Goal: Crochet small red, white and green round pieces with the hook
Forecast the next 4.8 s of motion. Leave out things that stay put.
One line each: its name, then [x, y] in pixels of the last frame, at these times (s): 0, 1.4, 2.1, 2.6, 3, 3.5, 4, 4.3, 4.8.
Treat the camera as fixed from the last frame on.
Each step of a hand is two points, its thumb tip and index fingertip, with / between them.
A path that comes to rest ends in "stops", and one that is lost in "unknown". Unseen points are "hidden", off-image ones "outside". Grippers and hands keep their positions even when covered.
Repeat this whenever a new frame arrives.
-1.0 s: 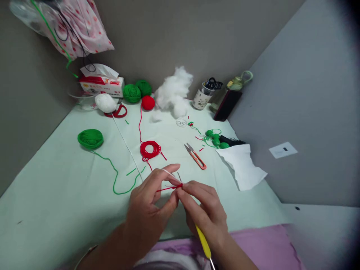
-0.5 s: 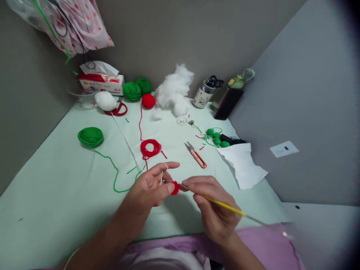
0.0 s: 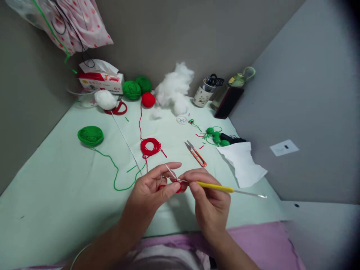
yellow-handled crochet hook: [217, 187] [215, 217] [161, 185] [149, 185] hidden hidden hidden hidden hidden
small red and white crochet piece: [181, 187] [166, 214] [129, 172] [133, 182] [131, 178] hidden hidden hidden hidden
white yarn ball: [105, 100] [105, 100] [105, 100] [105, 100] [102, 102] [115, 104] [122, 103] stops
loose coil of red yarn: [150, 147] [150, 147] [189, 166] [162, 169] [147, 170] stops
left hand: [181, 181]/[180, 165] [175, 198]/[165, 200] [136, 161]/[133, 165] [139, 169]/[138, 174] [135, 167]/[138, 172] [126, 171]/[138, 176] [128, 173]/[139, 178] [126, 165]/[139, 175] [131, 165]/[137, 173]
right hand: [188, 183]/[182, 180] [175, 240]/[170, 161] [201, 143]/[199, 145] [154, 153]/[143, 152] [104, 98]/[89, 97] [120, 105]/[110, 99] [127, 101]/[123, 99] [127, 97]/[120, 96] [125, 103]/[120, 97]

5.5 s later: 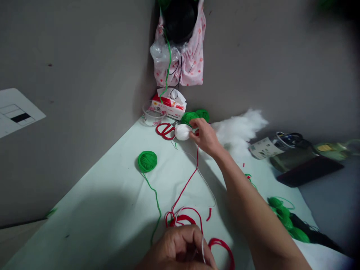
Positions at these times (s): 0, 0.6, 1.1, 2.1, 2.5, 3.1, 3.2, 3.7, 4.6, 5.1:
small red and white crochet piece: hidden hidden hidden outside [195, 249] outside outside outside outside outside
left hand: outside/[204, 266] outside/[207, 266] outside/[203, 267] [223, 265]/[203, 257] [211, 236]/[194, 236] outside outside outside outside outside
right hand: [191, 134]/[187, 127] [191, 133]/[189, 132] [194, 134]/[185, 126] [205, 120]/[203, 118] [217, 199]/[209, 183] outside outside outside outside unknown

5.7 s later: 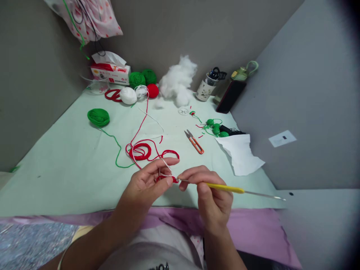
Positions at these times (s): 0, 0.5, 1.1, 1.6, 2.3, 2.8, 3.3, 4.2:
yellow-handled crochet hook: [223, 187] [210, 172] [208, 169] [220, 190] [221, 184] [218, 193] [208, 178] [207, 177]
left hand: [174, 174]/[176, 160] [178, 170]/[179, 159] [177, 171]/[180, 157] [176, 170]/[176, 157] [177, 170]/[177, 154] [181, 169]/[181, 159] [182, 176]/[178, 157] [180, 176]/[176, 156]
right hand: [198, 183]/[188, 184] [199, 170]/[191, 175] [197, 167]/[189, 168] [195, 183]/[185, 180] [200, 179]/[191, 178] [192, 182]/[185, 175] [191, 174]/[184, 172] [189, 173]/[182, 174]

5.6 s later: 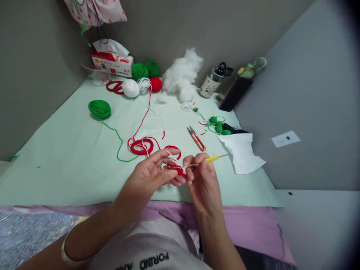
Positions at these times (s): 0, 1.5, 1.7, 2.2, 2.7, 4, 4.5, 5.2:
yellow-handled crochet hook: [208, 160] [200, 220] [207, 219] [222, 197] [222, 188] [217, 185] [223, 179] [214, 167]
small red and white crochet piece: [179, 171] [175, 172] [177, 172] [177, 171] [177, 171] [181, 177] [172, 176] [178, 176]
left hand: [182, 168]/[180, 152] [178, 158]/[177, 148] [178, 160]/[175, 150] [173, 163]/[171, 149] [173, 165]/[174, 149] [184, 174]/[184, 153] [180, 170]/[184, 159] [181, 173]/[184, 158]
right hand: [203, 157]/[196, 164] [176, 188]/[176, 180] [180, 188]/[178, 182] [195, 180]/[185, 179] [198, 175]/[190, 175] [194, 175]/[187, 174] [204, 173]/[197, 173] [203, 165]/[195, 169]

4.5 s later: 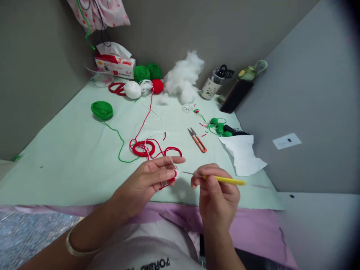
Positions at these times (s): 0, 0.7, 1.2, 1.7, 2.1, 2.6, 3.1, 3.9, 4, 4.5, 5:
yellow-handled crochet hook: [224, 180] [215, 168] [226, 187] [229, 190] [212, 189] [214, 178] [214, 168] [235, 197] [236, 192] [229, 182] [231, 197]
small red and white crochet piece: [173, 177] [179, 177] [176, 177] [175, 175] [181, 176] [181, 176] [182, 178] [180, 175] [181, 174] [179, 174] [176, 174]
left hand: [181, 171]/[185, 160] [182, 174]/[185, 160] [179, 173]/[182, 157] [182, 170]/[181, 153] [187, 174]/[184, 155] [186, 175]/[186, 158] [185, 175]/[186, 159] [185, 175]/[183, 154] [186, 176]/[184, 154] [184, 173]/[183, 156] [183, 174]/[181, 156]
right hand: [206, 174]/[198, 174] [204, 166]/[196, 170] [201, 179]/[191, 178] [203, 180]/[193, 177] [188, 180]/[182, 174] [200, 173]/[194, 172] [206, 165]/[198, 170] [207, 186]/[196, 183] [211, 182]/[200, 180] [211, 176]/[202, 177] [205, 185]/[195, 183]

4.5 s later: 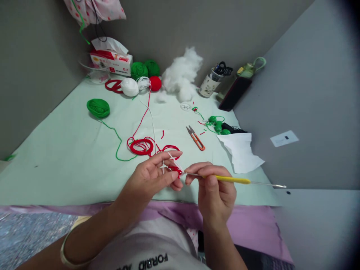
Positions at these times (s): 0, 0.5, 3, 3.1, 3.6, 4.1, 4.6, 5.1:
yellow-handled crochet hook: [227, 179] [229, 194] hidden [190, 221] [216, 176] [213, 183] [207, 170] [215, 167]
small red and white crochet piece: [177, 172] [174, 172] [180, 177] [183, 176] [175, 178] [167, 171] [174, 173] [174, 175]
left hand: [182, 171]/[181, 154] [180, 173]/[179, 154] [184, 176]/[184, 152] [185, 173]/[186, 152] [177, 172]/[180, 151] [174, 168]/[180, 156] [179, 174]/[179, 154] [175, 170]/[180, 155]
right hand: [209, 174]/[200, 175] [203, 183]/[193, 182] unknown

